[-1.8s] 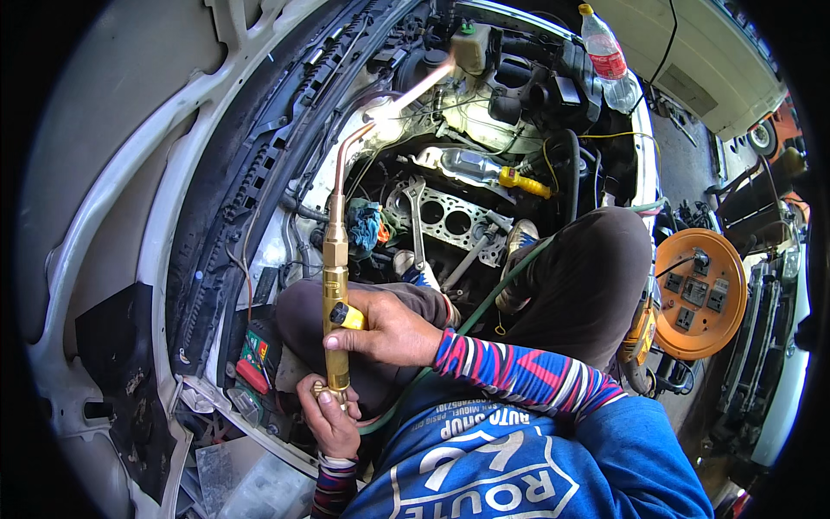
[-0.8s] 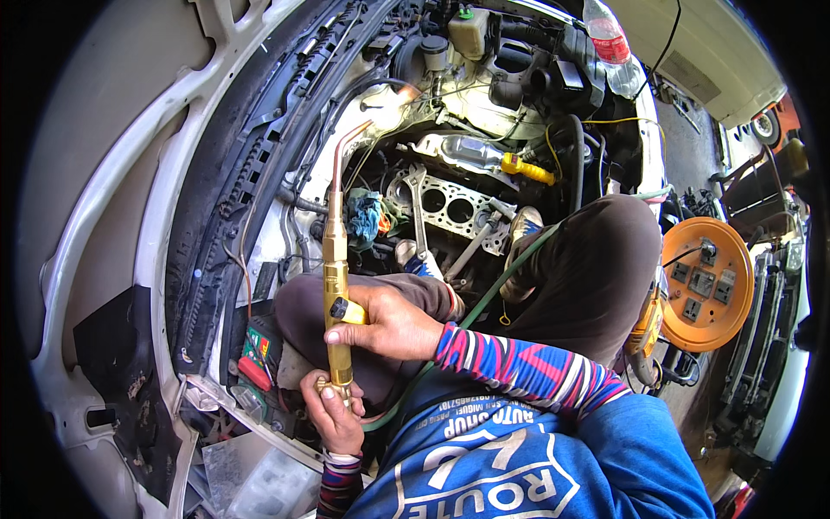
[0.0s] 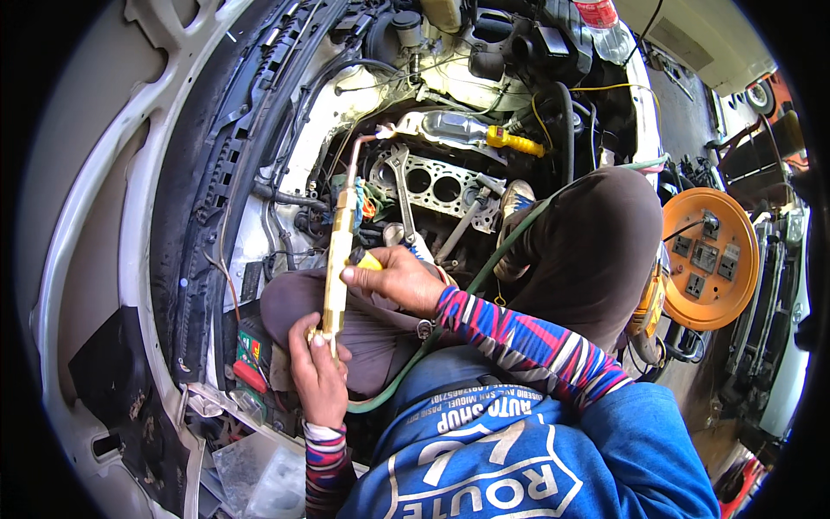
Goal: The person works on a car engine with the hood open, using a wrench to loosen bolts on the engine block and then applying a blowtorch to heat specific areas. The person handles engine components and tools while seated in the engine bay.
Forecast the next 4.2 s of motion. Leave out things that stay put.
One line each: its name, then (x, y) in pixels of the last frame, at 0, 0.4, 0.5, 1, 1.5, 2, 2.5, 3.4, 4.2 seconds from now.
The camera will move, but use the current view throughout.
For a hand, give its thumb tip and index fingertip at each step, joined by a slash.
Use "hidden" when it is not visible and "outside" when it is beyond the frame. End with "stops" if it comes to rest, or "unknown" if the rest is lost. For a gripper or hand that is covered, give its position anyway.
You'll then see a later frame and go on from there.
brass gas torch with hose: (340, 249) (397, 208) (401, 206) stops
yellow utility lighter: (367, 262) (415, 216) (417, 216) (420, 217) (419, 220) stops
left hand: (317, 335)/(320, 318) (367, 237)/(366, 238) (373, 232)/(372, 233) (382, 231)/(379, 232) stops
right hand: (345, 277)/(351, 286) (399, 220)/(397, 230) (402, 219)/(399, 228) (406, 217)/(403, 224) (405, 223)/(404, 234) (403, 225)/(403, 238) (402, 224)/(403, 236) (403, 223)/(405, 236) (402, 226)/(404, 245)

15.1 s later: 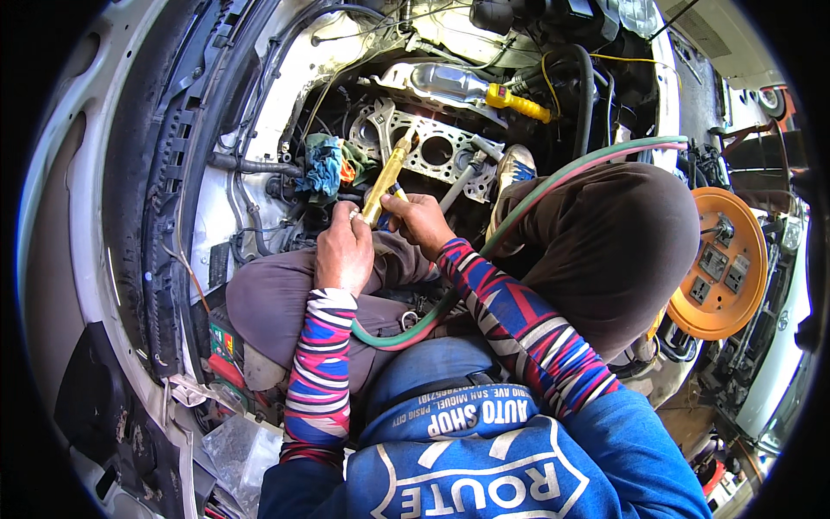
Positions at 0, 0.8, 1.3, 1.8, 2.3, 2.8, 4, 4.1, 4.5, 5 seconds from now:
brass gas torch with hose: (388, 176) (385, 172) (387, 173) (386, 174) (362, 166) (381, 176) stops
yellow utility lighter: (398, 193) (398, 190) (398, 190) (399, 190) (375, 222) (381, 230) (382, 228) (382, 228) (382, 229) (389, 214)
left hand: (357, 215)/(356, 209) (356, 211)/(354, 205) (357, 211)/(355, 204) (358, 211)/(354, 204) (337, 213)/(337, 209) (348, 210)/(350, 211) stops
right hand: (383, 197)/(385, 216) (382, 193)/(385, 209) (384, 192)/(388, 209) (388, 201)/(387, 209) (365, 240)/(361, 226) (369, 241)/(368, 225) (369, 241)/(369, 229) (369, 241)/(369, 227) (367, 243)/(368, 226) (377, 222)/(371, 224)

